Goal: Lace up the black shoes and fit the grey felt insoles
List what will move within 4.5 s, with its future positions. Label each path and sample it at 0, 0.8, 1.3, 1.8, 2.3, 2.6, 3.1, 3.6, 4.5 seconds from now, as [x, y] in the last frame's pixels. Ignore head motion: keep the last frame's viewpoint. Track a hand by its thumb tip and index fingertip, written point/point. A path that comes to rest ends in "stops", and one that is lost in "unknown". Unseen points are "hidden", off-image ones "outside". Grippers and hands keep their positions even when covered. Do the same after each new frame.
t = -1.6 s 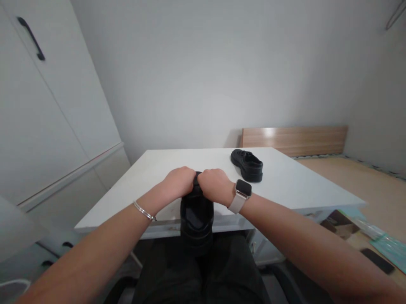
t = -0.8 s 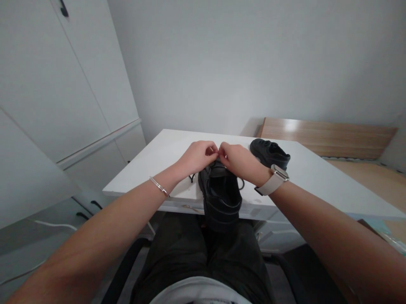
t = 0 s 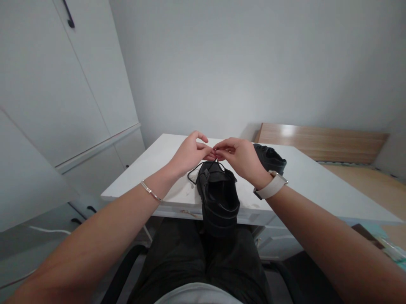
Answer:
black shoelace: [216, 160] [218, 149] [228, 98] [222, 80] [230, 96] [232, 106] [217, 152] [217, 161] [219, 162]
left hand: [211, 150]/[208, 142] [214, 147]/[211, 150] [221, 146]/[227, 166] [226, 165]/[221, 162] [231, 115]/[218, 107] [249, 51]/[245, 56] [165, 79]/[169, 80] [147, 130]/[151, 134] [203, 168]/[205, 171]
right hand: [216, 152]/[213, 151] [227, 128]/[227, 129] outside outside outside outside [302, 84]/[304, 85] [290, 149]/[287, 149] [224, 168]/[224, 168]

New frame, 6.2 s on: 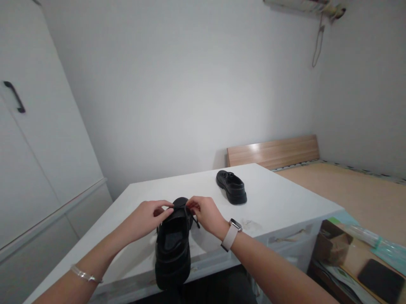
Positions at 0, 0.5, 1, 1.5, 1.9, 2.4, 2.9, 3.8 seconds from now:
black shoelace: [183, 209] [177, 209] [160, 198] [157, 183] [156, 185] [169, 206] [173, 209] [175, 213]
left hand: [171, 209]/[175, 210] [174, 214]/[173, 214] [144, 148]/[143, 149] [161, 160]/[159, 156] [156, 162]/[158, 156] [127, 175]/[126, 177] [139, 204]/[141, 202] [163, 215]/[168, 220]
right hand: [192, 208]/[184, 208] [181, 210]/[180, 213] [163, 144]/[164, 148] [151, 150]/[157, 152] [152, 162]/[157, 160] [201, 164]/[209, 172] [198, 198]/[203, 199] [187, 212]/[187, 215]

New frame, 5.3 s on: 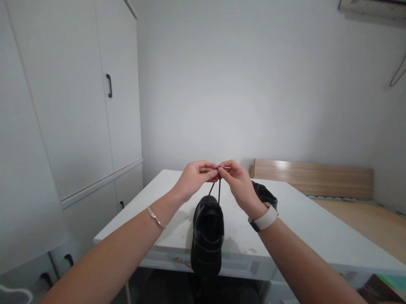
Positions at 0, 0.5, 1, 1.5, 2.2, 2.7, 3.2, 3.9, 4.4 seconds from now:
black shoelace: [215, 186] [213, 195] [210, 206] [211, 208] [211, 208] [211, 210] [215, 199] [213, 201] [213, 208]
left hand: [220, 173]/[218, 171] [212, 171]/[209, 171] [189, 191]/[188, 190] [201, 210]/[204, 214] [203, 210]/[204, 214] [202, 212]/[206, 217] [215, 187]/[214, 186] [217, 199]/[216, 203] [211, 209]/[216, 212]
right hand: [217, 169]/[219, 170] [224, 177]/[226, 175] [241, 200]/[241, 199] [222, 211]/[219, 214] [221, 212]/[216, 211] [222, 214]/[215, 214] [218, 182]/[219, 184] [213, 197]/[211, 202] [213, 212]/[209, 211]

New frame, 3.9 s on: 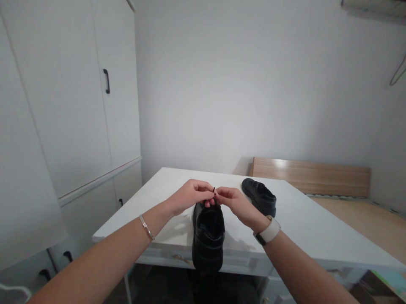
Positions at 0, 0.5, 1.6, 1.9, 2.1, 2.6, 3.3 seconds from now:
black shoelace: [213, 198] [213, 205] [213, 198] [216, 204] [216, 204] [214, 199] [216, 208]
left hand: [217, 196]/[216, 200] [211, 206]/[216, 210] [208, 196]/[206, 199] [199, 189]/[194, 195] [207, 189]/[201, 189] [221, 197]/[217, 206] [214, 209]/[216, 208]
right hand: [213, 194]/[211, 199] [213, 209]/[209, 208] [220, 198]/[222, 201] [234, 204]/[238, 209] [235, 203]/[239, 209] [217, 200]/[215, 197] [226, 216]/[224, 219]

